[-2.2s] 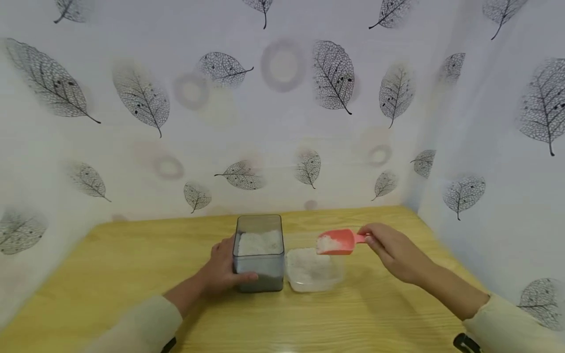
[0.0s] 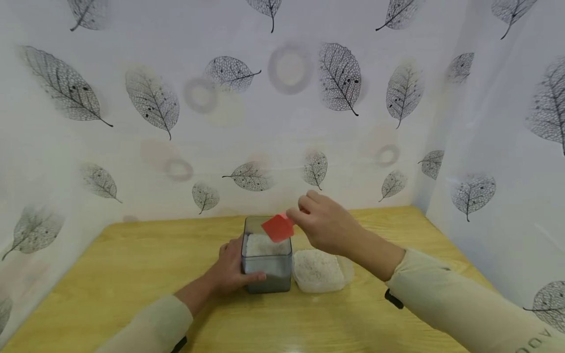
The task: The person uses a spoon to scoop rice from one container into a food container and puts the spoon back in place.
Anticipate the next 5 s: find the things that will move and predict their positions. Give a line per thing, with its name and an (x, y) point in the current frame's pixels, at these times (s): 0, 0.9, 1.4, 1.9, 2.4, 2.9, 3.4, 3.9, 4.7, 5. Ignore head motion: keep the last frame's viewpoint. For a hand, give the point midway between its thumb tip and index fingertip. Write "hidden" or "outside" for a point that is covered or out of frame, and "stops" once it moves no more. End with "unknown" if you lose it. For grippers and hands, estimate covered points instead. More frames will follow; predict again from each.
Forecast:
red plastic scoop: (279, 227) (272, 239) (268, 242) (272, 238) (279, 231) (310, 227) (334, 240) (336, 252) stops
right hand: (294, 218) (283, 234) (282, 238) (290, 233) (302, 228) (333, 227) (355, 240) (356, 249) stops

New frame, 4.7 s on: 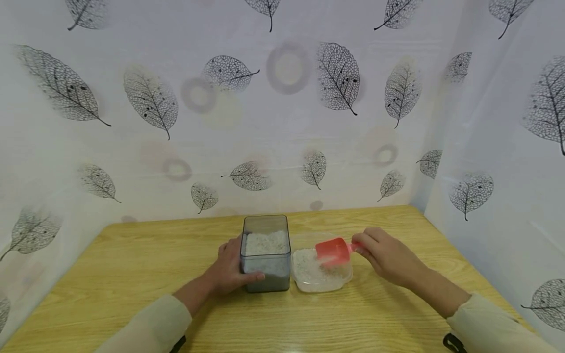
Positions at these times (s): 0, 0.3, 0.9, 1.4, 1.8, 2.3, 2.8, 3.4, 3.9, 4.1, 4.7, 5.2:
red plastic scoop: (335, 252) (338, 248) (304, 219) (272, 227) (262, 230) (255, 236) (257, 236) (258, 235) (258, 238) (258, 243) (258, 246) (263, 245)
right hand: (354, 248) (355, 245) (323, 217) (285, 222) (279, 226) (259, 237) (264, 235) (266, 236) stops

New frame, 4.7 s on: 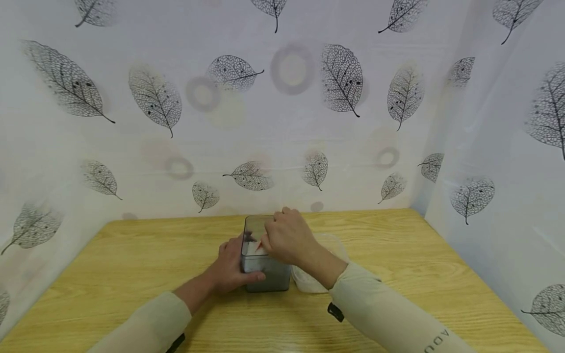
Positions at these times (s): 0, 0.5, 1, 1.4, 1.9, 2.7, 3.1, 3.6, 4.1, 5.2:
red plastic scoop: (260, 245) (264, 245) (275, 238) (275, 236) (275, 230) (322, 227) (321, 235) (317, 210) (280, 223) (264, 248)
right hand: (272, 238) (271, 236) (286, 221) (297, 223) (305, 225) (348, 220) (344, 224) (344, 203) (306, 209) (290, 238)

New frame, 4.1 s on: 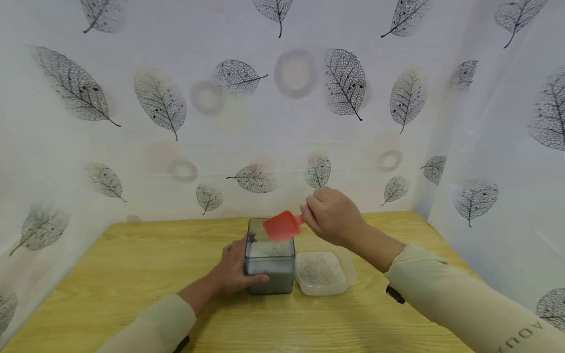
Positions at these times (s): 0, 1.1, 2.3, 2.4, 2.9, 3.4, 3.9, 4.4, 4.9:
red plastic scoop: (284, 226) (268, 250) (310, 224) (319, 230) (333, 256) (335, 260) (329, 235) (298, 222) (280, 236)
right hand: (310, 212) (294, 240) (342, 221) (351, 227) (360, 244) (359, 244) (362, 226) (328, 217) (304, 223)

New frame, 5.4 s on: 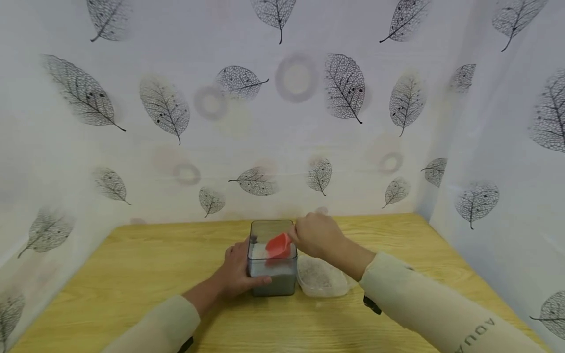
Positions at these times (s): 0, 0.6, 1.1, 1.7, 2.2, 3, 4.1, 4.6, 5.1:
red plastic scoop: (279, 246) (271, 247) (273, 247) (281, 238) (305, 225) (351, 239) (347, 239) (317, 223) (283, 230)
right hand: (299, 235) (298, 240) (299, 240) (312, 232) (337, 222) (377, 237) (371, 238) (345, 222) (306, 226)

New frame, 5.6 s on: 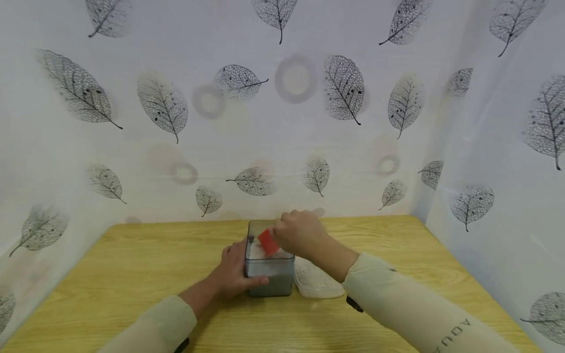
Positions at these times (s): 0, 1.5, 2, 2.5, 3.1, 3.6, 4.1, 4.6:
red plastic scoop: (268, 241) (266, 247) (266, 247) (270, 242) (296, 229) (342, 241) (359, 256) (363, 254)
right hand: (281, 235) (279, 239) (284, 237) (295, 232) (325, 225) (372, 237) (388, 250) (394, 249)

